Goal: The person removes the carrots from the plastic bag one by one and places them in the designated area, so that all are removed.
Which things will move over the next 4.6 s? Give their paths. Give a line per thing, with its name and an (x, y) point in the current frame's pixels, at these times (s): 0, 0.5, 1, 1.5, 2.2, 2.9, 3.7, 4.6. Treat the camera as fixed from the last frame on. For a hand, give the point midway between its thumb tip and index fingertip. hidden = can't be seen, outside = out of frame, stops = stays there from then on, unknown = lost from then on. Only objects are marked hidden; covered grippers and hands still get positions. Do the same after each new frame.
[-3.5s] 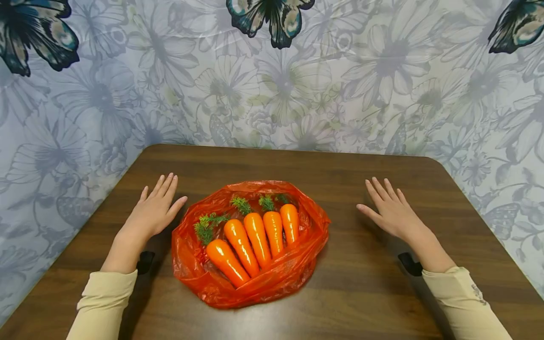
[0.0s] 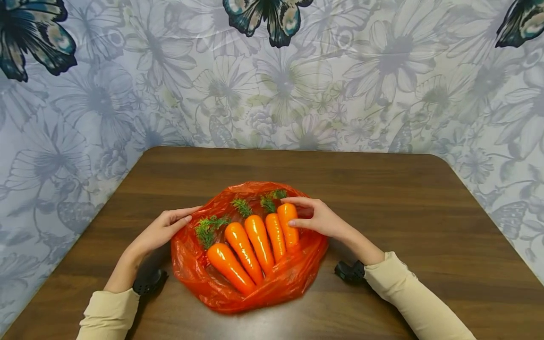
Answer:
orange carrot with green top: (290, 226) (289, 223) (305, 209) (345, 190) (345, 206) (344, 208) (341, 208) (337, 218)
right hand: (285, 214) (288, 205) (311, 182) (354, 167) (347, 185) (346, 187) (346, 186) (316, 192)

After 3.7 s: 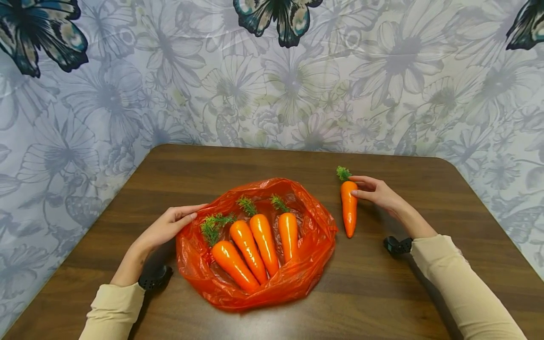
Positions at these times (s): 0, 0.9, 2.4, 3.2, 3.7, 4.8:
orange carrot with green top: (289, 236) (289, 236) (284, 237) (288, 234) (287, 232) (312, 208)
right hand: (352, 186) (324, 190) (276, 221) (278, 222) (279, 219) (311, 180)

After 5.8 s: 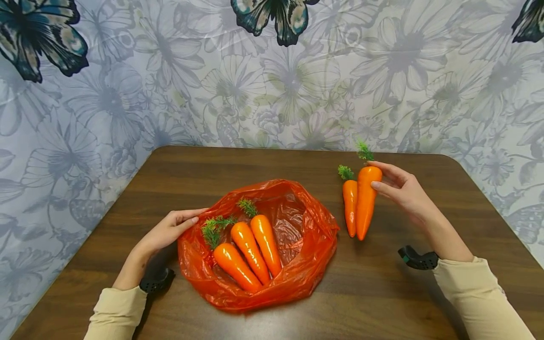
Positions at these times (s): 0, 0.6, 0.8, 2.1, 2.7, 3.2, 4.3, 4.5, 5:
right hand: (371, 174) (376, 183) (374, 185) (374, 183) (358, 163) (284, 195) (253, 216) stops

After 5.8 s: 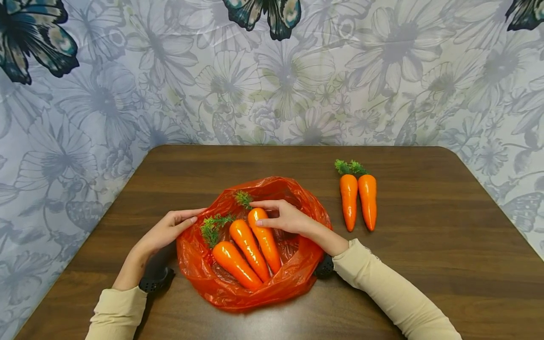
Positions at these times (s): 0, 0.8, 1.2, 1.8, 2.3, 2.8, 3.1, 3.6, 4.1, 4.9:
orange carrot with green top: (264, 236) (262, 237) (262, 235) (268, 224) (273, 218) (285, 212) (303, 207) (334, 199) (357, 200) (393, 200)
right hand: (253, 214) (250, 216) (251, 212) (257, 200) (265, 191) (279, 185) (298, 179) (334, 171) (360, 171) (398, 174)

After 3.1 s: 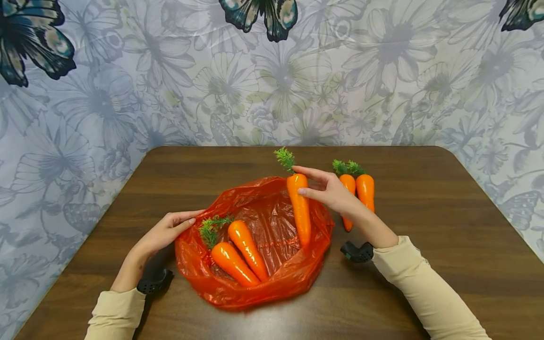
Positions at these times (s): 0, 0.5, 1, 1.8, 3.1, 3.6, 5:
orange carrot with green top: (301, 207) (332, 199) (355, 199) (390, 199) (384, 198) stops
right hand: (296, 179) (331, 171) (357, 171) (395, 174) (387, 175) (385, 178) (378, 158)

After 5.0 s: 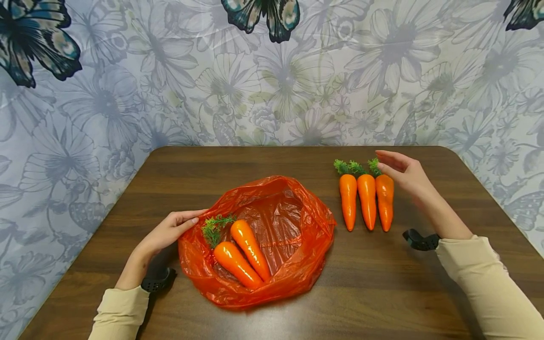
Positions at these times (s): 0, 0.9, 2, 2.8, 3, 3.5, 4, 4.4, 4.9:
right hand: (379, 159) (282, 175) (236, 217) (228, 223) (228, 225) (227, 228) (228, 225) (231, 219) (232, 219)

